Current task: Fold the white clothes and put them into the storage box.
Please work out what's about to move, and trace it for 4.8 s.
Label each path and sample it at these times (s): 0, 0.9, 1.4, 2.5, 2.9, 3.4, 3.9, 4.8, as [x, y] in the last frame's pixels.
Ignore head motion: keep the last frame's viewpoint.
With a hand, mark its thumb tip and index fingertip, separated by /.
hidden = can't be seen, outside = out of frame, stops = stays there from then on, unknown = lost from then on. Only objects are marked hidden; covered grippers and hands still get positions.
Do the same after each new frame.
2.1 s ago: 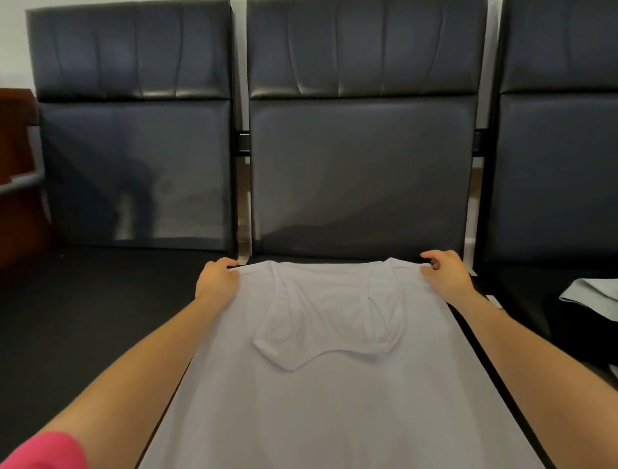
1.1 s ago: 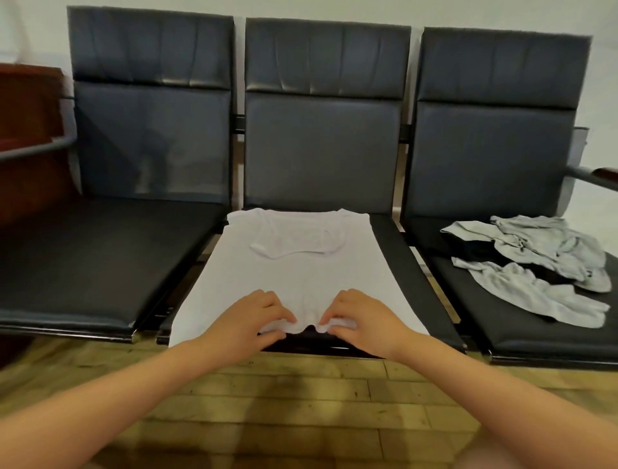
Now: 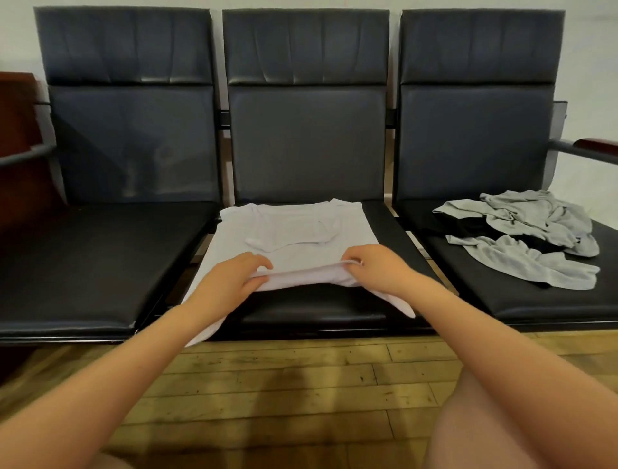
white tank top: [295, 253] [299, 292] [298, 265] [294, 261] [302, 268] [263, 273] [274, 274] [277, 276]
left hand: [267, 273]/[271, 265] [200, 287]/[211, 285] [214, 222]/[226, 222] [284, 270]/[284, 257] [286, 282]/[288, 271] [221, 266]/[230, 266] [246, 253]/[254, 254] [295, 246]/[287, 234]
right hand: [347, 261]/[345, 268] [408, 261]/[399, 266] [398, 212]/[390, 212] [366, 252]/[377, 232] [384, 246]/[386, 235] [282, 240]/[268, 227] [297, 269]/[301, 257] [322, 257]/[322, 249]

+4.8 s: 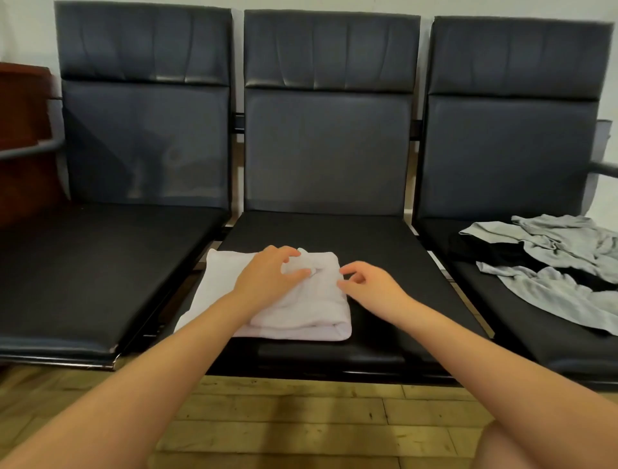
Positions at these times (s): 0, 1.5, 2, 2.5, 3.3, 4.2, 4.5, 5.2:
white tank top: [285, 298] [280, 297] [277, 294] [319, 291] [287, 290] [287, 305] [326, 303] [339, 306]
left hand: [307, 266]/[299, 251] [284, 274]/[268, 252] [266, 283]/[267, 266] [288, 282]/[292, 269] [271, 274]/[265, 257] [262, 267]/[262, 251] [299, 289]/[296, 265] [299, 286]/[298, 256]
right hand: [338, 281]/[337, 270] [327, 276]/[338, 265] [323, 289]/[326, 272] [356, 245]/[350, 214] [297, 282]/[313, 262] [306, 312]/[294, 288] [352, 296]/[342, 274] [378, 292]/[383, 279]

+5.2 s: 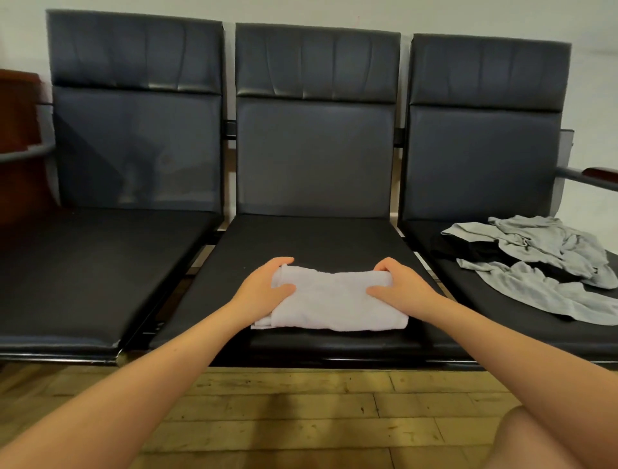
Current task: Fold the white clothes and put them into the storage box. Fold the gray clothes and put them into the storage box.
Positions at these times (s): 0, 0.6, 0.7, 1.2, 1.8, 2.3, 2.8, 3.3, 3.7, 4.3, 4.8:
white tank top: [331, 300] [33, 269] outside outside outside outside hidden hidden hidden hidden hidden
gray tank top: [543, 244] [543, 244] [543, 244] [543, 244] [543, 244] [543, 244] [543, 244] [543, 244] [542, 244] [557, 158] [375, 220]
left hand: [293, 282]/[292, 254] outside outside unknown
right hand: [367, 287]/[371, 275] [147, 211]/[143, 192] [42, 241]/[42, 220] outside outside outside [359, 241]/[351, 241] [558, 232]/[556, 227] [516, 235]/[519, 243] [568, 74]/[559, 81] [388, 100]/[381, 108]

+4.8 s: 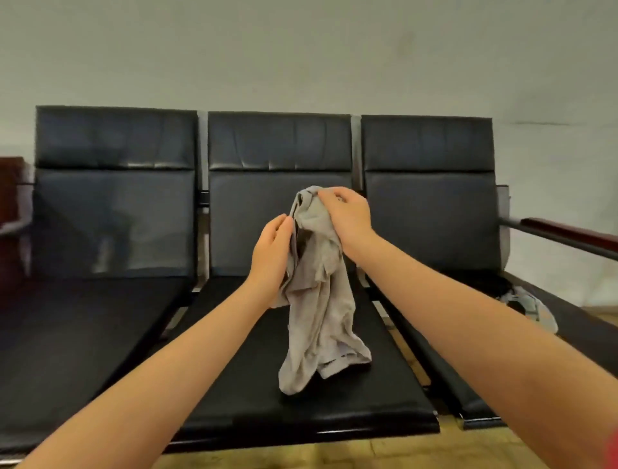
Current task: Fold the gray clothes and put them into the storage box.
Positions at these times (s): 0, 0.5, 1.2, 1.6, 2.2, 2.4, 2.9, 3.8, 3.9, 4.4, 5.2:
gray tank top: [319, 295] [275, 349] [261, 347] [260, 343] [261, 349] [266, 349] [271, 350] [275, 346] [273, 346] [248, 352] [257, 353]
left hand: [289, 219]/[289, 214] [243, 317]/[244, 311] [224, 308]/[234, 308] [223, 294]/[230, 297] [179, 308]/[187, 306] [238, 322]/[238, 307] [281, 334]/[287, 336] [210, 309]/[215, 309] [212, 316]/[216, 316] [326, 339]/[326, 321] [263, 329]/[270, 310]
right hand: [322, 192]/[317, 197] [258, 323]/[248, 317] [262, 315]/[257, 306] [297, 292]/[292, 289] [316, 299]/[312, 290] [331, 313]/[325, 312] [335, 327]/[336, 337] [334, 312]/[328, 303] [328, 325]/[328, 312] [349, 357]/[352, 363] [295, 321]/[293, 321]

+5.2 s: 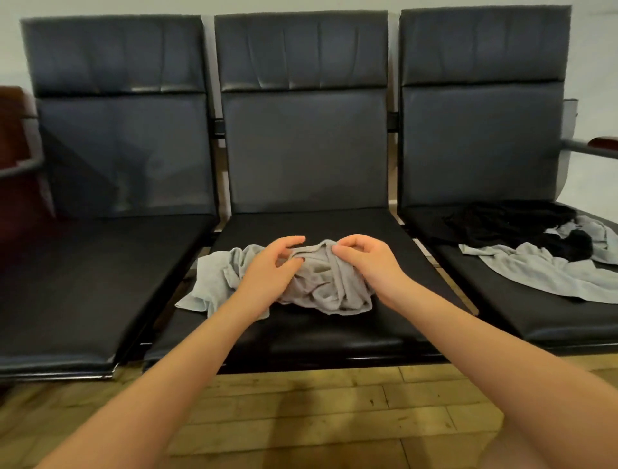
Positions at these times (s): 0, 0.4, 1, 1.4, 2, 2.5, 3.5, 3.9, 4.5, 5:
gray tank top: [295, 278] [287, 283] [286, 283] [287, 279] [268, 281] [284, 287] [283, 239] [275, 53] [301, 221] [308, 257]
left hand: [299, 254]/[306, 235] [284, 274]/[294, 270] [310, 259]/[312, 274] [217, 226]/[229, 228] [219, 239]/[228, 235] [226, 246]/[236, 239] [188, 152]/[198, 143] outside [224, 129]/[225, 134] [255, 179]/[243, 174]
right hand: [335, 247]/[332, 247] [347, 261]/[343, 264] [357, 281]/[360, 285] [327, 244]/[331, 264] [313, 310]/[313, 309] [362, 275]/[355, 259] [383, 162]/[372, 158] outside [357, 119]/[350, 126] [338, 183]/[346, 176]

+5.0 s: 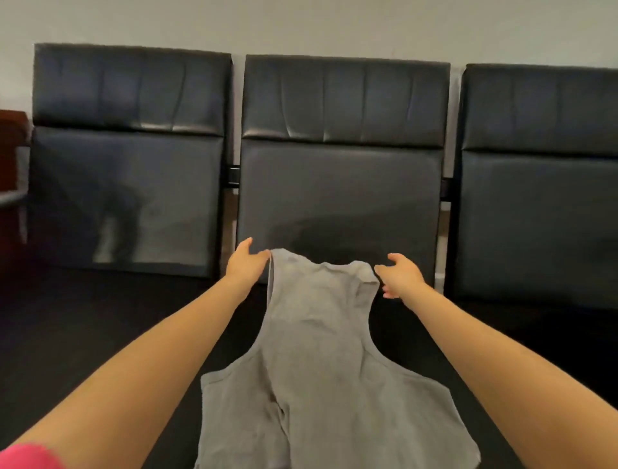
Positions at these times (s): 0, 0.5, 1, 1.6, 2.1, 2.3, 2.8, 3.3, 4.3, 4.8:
gray tank top: [326, 372] [326, 409] [322, 424] [318, 402] [325, 442] [341, 390] [337, 447] outside outside outside
left hand: [267, 250]/[253, 239] [253, 389]/[233, 355] [249, 416]/[249, 390] [222, 368]/[213, 343] [170, 325]/[177, 303] [144, 310]/[151, 284] [225, 437]/[221, 385] [205, 411]/[198, 363] [186, 391]/[197, 356] outside
right hand: [376, 266]/[386, 255] [414, 382]/[429, 381] [438, 423]/[426, 402] [424, 391]/[431, 362] [478, 358]/[466, 337] [516, 316]/[513, 293] [453, 463]/[443, 427] [449, 454]/[444, 406] [549, 427]/[522, 391] outside

